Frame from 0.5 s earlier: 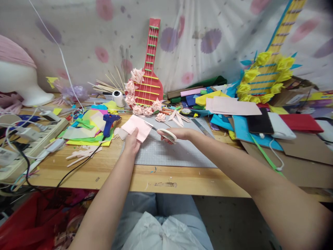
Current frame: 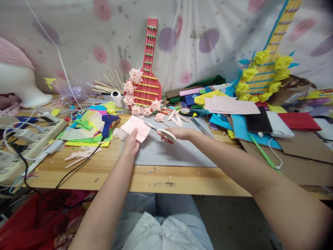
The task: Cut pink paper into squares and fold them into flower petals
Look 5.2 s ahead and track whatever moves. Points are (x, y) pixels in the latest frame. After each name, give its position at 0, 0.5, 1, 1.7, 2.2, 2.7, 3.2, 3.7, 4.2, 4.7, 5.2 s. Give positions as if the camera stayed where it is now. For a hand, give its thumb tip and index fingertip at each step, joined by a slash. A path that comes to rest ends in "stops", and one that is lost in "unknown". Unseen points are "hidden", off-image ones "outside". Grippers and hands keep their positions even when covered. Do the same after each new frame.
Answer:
stack of pink paper squares: (136, 128) (136, 129) (136, 128) (140, 130) (141, 130) (141, 131) (142, 130) stops
left hand: (138, 128)/(136, 124) (137, 128)/(135, 124) (138, 129)/(136, 124) (142, 130)/(141, 125) (143, 130)/(141, 125) (143, 130)/(142, 126) (143, 130)/(143, 126) (146, 131)/(145, 126) stops
right hand: (156, 134)/(163, 140) (156, 136)/(164, 139) (157, 136)/(165, 140) (155, 133)/(161, 140) (154, 133)/(161, 140) (154, 135)/(161, 139) (155, 132)/(161, 140) (154, 128)/(159, 139) (152, 127)/(158, 137) (152, 128)/(159, 135) (152, 130)/(159, 136)

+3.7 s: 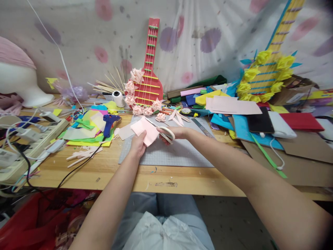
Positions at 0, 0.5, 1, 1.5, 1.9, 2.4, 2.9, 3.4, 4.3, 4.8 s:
white-handled scissors: (161, 130) (159, 128) (158, 128) (160, 130) (172, 138) (178, 136) (201, 129) (201, 132) (204, 130) (204, 130)
stack of pink paper squares: (145, 131) (146, 131) (145, 132) (145, 131) (137, 128) (133, 127) (136, 127) (148, 129) (181, 121) (182, 121)
thin pink paper strip: hidden hidden hidden hidden hidden (168, 134) (168, 134) (168, 134) (168, 134) (161, 136)
left hand: (148, 130)/(146, 125) (148, 130)/(147, 126) (148, 131)/(147, 126) (148, 131)/(147, 127) (139, 128)/(136, 123) (135, 127)/(132, 122) (138, 127)/(134, 122) (150, 128)/(148, 125) (158, 136)/(161, 135) (148, 132)/(152, 132)
right hand: (156, 128)/(160, 139) (154, 127)/(160, 136) (153, 128)/(160, 135) (153, 130)/(160, 136) (168, 136)/(173, 147) (183, 138)/(184, 135) (200, 131)/(204, 132) (188, 125)/(192, 120) (184, 123)/(186, 122) (184, 123)/(186, 122)

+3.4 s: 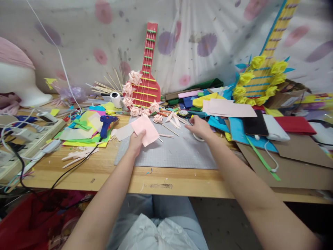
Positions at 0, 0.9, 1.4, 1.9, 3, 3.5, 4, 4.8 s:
stack of pink paper squares: (145, 130) (178, 123) (179, 123) (166, 128) (158, 133) (159, 134) (163, 132) (164, 132)
thin pink paper strip: (165, 136) (164, 135) (157, 137) hidden (74, 135) stops
left hand: (147, 129)/(145, 126) (155, 138)/(158, 136) (145, 133)/(149, 133) unknown
right hand: (185, 126)/(189, 122) (180, 125)/(182, 123) (181, 125)/(183, 124) (169, 128)/(171, 127) (164, 131)/(167, 131) (163, 131)/(165, 130) (166, 131)/(167, 130) (167, 131)/(167, 129)

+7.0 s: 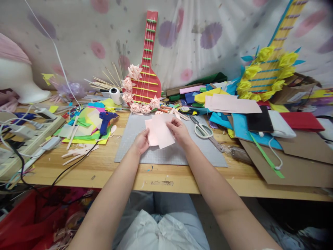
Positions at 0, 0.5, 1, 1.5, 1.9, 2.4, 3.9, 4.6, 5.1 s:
stack of pink paper squares: (152, 133) (156, 132) (156, 132) (156, 132) (156, 132) (156, 128) (153, 130) (129, 122) (132, 119)
single pale pink paper square: (164, 131) (157, 132) (156, 132) (156, 132) (157, 132) (157, 128) (155, 130) (161, 135) (160, 135)
left hand: (150, 129)/(154, 126) (151, 129)/(156, 127) (150, 127)/(155, 126) (151, 129)/(154, 127) (151, 129)/(155, 127) (153, 125)/(155, 122) (152, 128)/(152, 130) (124, 121)/(123, 117) (128, 119)/(128, 115)
right hand: (166, 123)/(168, 124) (161, 126)/(161, 127) (160, 126)/(161, 127) (161, 126)/(164, 122) (161, 127)/(165, 124) (163, 125)/(165, 122) (160, 130)/(162, 131) (165, 133)/(165, 134) (165, 132)/(165, 133)

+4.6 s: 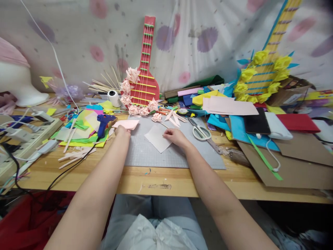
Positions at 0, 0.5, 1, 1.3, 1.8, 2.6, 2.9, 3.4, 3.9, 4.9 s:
left hand: (122, 124)/(121, 120) (126, 122)/(126, 118) (128, 124)/(123, 119) (147, 141)/(154, 129) (151, 140)/(152, 131) (151, 134)/(145, 126) (150, 134)/(145, 125) (151, 135)/(149, 131) (158, 137)/(152, 134) (155, 139)/(154, 129)
right hand: (163, 136)/(164, 137) (163, 134)/(163, 135) (163, 130)/(161, 126) (167, 144)/(162, 139) (171, 140)/(165, 136) (166, 134)/(169, 128) (166, 133)/(169, 128) (167, 133)/(169, 129) (161, 136)/(168, 132) (176, 135)/(171, 132)

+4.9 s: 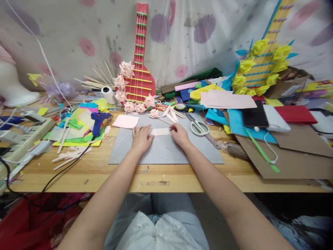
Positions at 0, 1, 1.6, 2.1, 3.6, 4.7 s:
single pale pink paper square: (160, 131) (158, 130) (157, 127) (155, 128) stops
left hand: (153, 135)/(152, 125) (151, 121)/(149, 120) (154, 128)/(152, 120) (148, 136)/(150, 132) (149, 138)/(150, 138) (153, 136)/(153, 135)
right hand: (174, 130)/(169, 128) (167, 128)/(162, 128) (162, 135)/(157, 135) (159, 138)/(157, 137) (155, 133)/(158, 135) (156, 134)/(157, 131)

